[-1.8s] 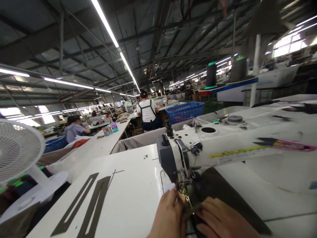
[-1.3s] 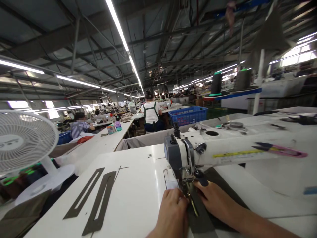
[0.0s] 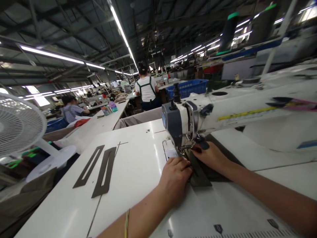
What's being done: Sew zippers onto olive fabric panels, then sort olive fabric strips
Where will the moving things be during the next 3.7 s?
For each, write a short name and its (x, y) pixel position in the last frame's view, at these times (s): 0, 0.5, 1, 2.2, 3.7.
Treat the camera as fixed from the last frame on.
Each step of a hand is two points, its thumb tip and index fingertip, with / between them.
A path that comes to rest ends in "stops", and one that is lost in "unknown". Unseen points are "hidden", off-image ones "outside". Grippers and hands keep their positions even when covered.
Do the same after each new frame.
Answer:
olive fabric panel with brass zipper: (208, 167) (207, 162) (208, 157) (207, 153) (201, 148)
left hand: (192, 174)/(195, 171) (191, 173)/(195, 173) (186, 177)/(194, 172) (188, 176)/(189, 172) (184, 160)/(182, 162)
right hand: (192, 148)/(192, 153) (191, 146)/(194, 151) (204, 187)/(190, 180) (206, 177)/(193, 178) (194, 155)/(183, 157)

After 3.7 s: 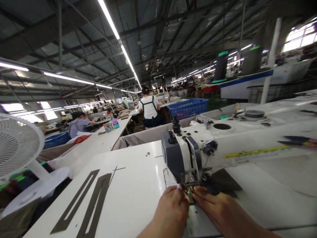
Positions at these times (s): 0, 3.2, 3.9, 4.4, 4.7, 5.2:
olive fabric panel with brass zipper: (211, 185) (239, 217) (237, 215) (248, 215) (248, 226) (250, 223)
left hand: (191, 199)/(188, 202) (188, 212)/(192, 206) (190, 206)/(192, 203) (192, 203)/(194, 203) stops
right hand: (203, 198)/(189, 196) (229, 173)/(230, 175) (201, 215)/(196, 213) (203, 208)/(196, 195) (202, 207)/(195, 196) (202, 211)/(191, 194)

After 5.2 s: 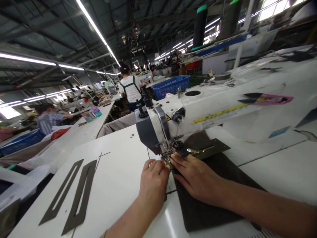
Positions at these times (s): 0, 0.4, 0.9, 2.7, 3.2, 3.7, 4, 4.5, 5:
olive fabric panel with brass zipper: (211, 172) (204, 171) (201, 164) (197, 188) (211, 171) (198, 179) (199, 177) (197, 178) (201, 184)
left hand: (170, 169)/(171, 169) (168, 167)/(169, 168) (166, 164)/(167, 168) (185, 178)/(186, 173) (168, 176)/(170, 180) (173, 185)/(176, 181) (174, 180)/(179, 173) (166, 187)/(169, 172) (170, 183)/(177, 178)
right hand: (177, 172)/(169, 162) (177, 169)/(167, 161) (174, 169)/(164, 161) (204, 178)/(203, 185) unknown

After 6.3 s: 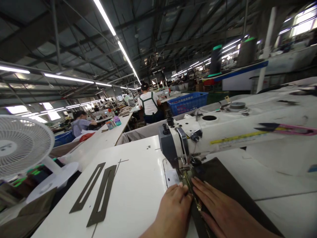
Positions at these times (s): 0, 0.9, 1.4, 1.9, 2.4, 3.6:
olive fabric panel with brass zipper: (218, 192) (207, 181) (208, 184) (208, 178) (212, 178) (203, 173)
left hand: (194, 202)/(196, 197) (186, 187)/(188, 187) (187, 195)/(191, 191) (190, 203)/(192, 194) (186, 190)/(190, 193) (186, 184)/(185, 184)
right hand: (205, 209)/(193, 189) (192, 178)/(184, 177) (192, 168)/(190, 176) (200, 194)/(190, 198) (204, 195)/(186, 190) (196, 177)/(187, 178)

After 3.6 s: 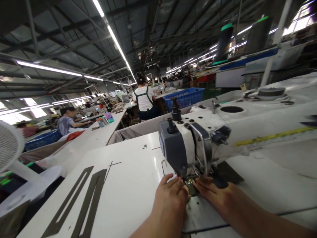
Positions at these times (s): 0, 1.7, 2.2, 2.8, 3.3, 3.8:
olive fabric panel with brass zipper: (213, 178) (238, 195) (238, 203) (238, 214) (246, 218) (244, 210)
left hand: (191, 192)/(190, 192) (180, 189)/(197, 199) unknown

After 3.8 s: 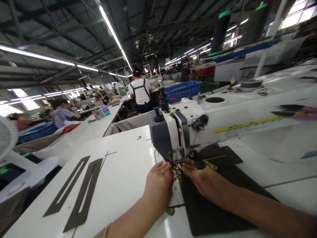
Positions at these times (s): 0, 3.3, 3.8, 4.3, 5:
olive fabric panel with brass zipper: hidden hidden hidden (248, 208) (275, 237)

